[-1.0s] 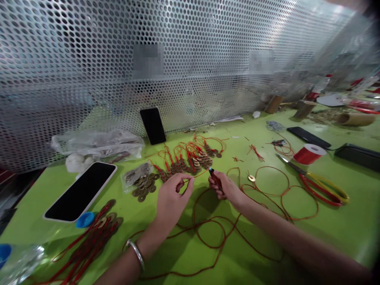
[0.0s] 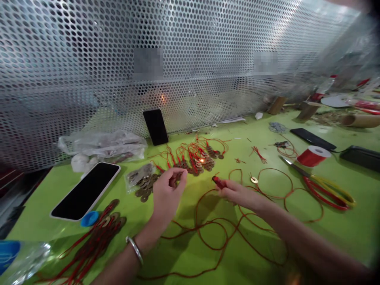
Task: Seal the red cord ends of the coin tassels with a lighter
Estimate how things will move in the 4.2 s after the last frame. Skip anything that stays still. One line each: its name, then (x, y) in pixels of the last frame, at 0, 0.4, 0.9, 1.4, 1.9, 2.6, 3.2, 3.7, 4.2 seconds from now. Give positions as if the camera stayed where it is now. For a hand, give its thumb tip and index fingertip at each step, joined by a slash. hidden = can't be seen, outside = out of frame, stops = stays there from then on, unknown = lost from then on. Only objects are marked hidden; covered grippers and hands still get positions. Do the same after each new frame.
red lighter: (225, 173) (232, 169) (221, 173) stops
left hand: (185, 174)/(185, 175) (193, 181)/(193, 184) (198, 186)/(199, 188) (198, 186)/(199, 188) (198, 186)/(198, 188) (196, 189)/(198, 190) (206, 187)/(208, 182) (207, 187)/(209, 182) (206, 182)/(207, 179)

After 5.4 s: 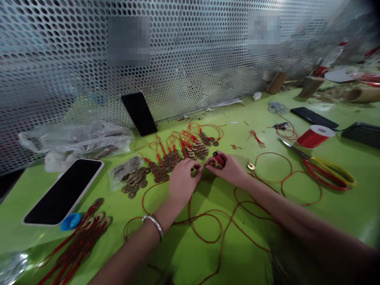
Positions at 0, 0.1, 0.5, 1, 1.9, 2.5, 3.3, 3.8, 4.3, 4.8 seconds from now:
long loose red cord: (228, 216) (228, 217) (228, 218) (227, 218) (228, 218) (229, 218) (228, 218) (229, 218) (228, 217) (230, 208)
left hand: (200, 168)/(201, 169) (199, 167)/(201, 166) (199, 167)/(192, 160) (201, 169)/(195, 165) (201, 170)/(200, 165) (204, 168)/(205, 167) (201, 169)/(203, 167) (201, 169)/(203, 168) (201, 170)/(203, 170) (198, 168)/(198, 169)
right hand: (208, 167)/(208, 164) (208, 166)/(209, 164) (209, 164)/(212, 163) (209, 168)/(212, 167) (209, 167)/(211, 166) (209, 166)/(217, 166) (209, 166)/(211, 165) (209, 166)/(211, 167) (210, 167)/(211, 166) (216, 160)/(216, 155)

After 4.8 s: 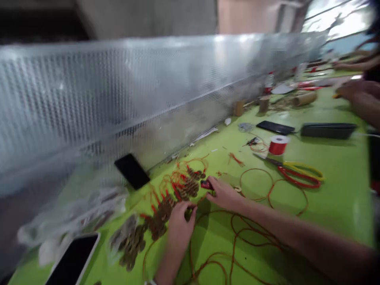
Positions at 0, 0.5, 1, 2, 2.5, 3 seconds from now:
red lighter: (207, 184) (234, 156) (244, 153) (240, 192) (249, 184) (262, 161)
long loose red cord: (233, 245) (250, 220) (248, 231) (271, 253) (269, 268) (267, 209)
left hand: (191, 208)/(193, 208) (190, 204)/(189, 204) (187, 205)/(186, 206) (182, 217)/(182, 216) outside (285, 208)/(280, 199)
right hand: (206, 194)/(205, 188) (227, 168)/(224, 162) (237, 159)/(233, 158) (220, 194)/(219, 190) (233, 185)/(231, 182) (241, 168)/(242, 165)

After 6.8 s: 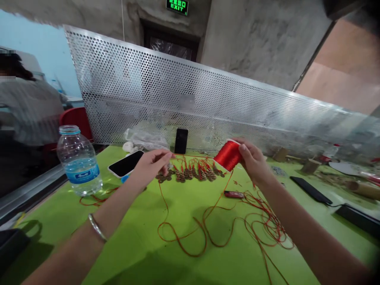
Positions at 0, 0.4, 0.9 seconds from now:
spool of red cord: (229, 155) (225, 164) (205, 187)
left hand: (173, 155)/(174, 158) (145, 142)/(146, 145) (164, 154)/(163, 158)
right hand: (239, 144)/(229, 142) (235, 156)/(229, 155) (210, 194)/(211, 177)

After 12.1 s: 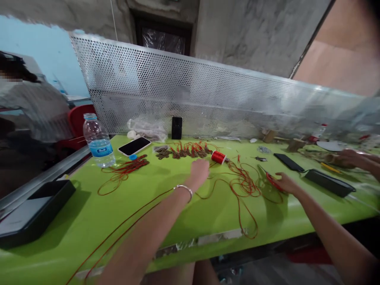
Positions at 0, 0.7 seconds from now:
red and yellow scissors: (273, 180) (247, 176)
right hand: (270, 178)/(272, 176) (250, 175)/(244, 185)

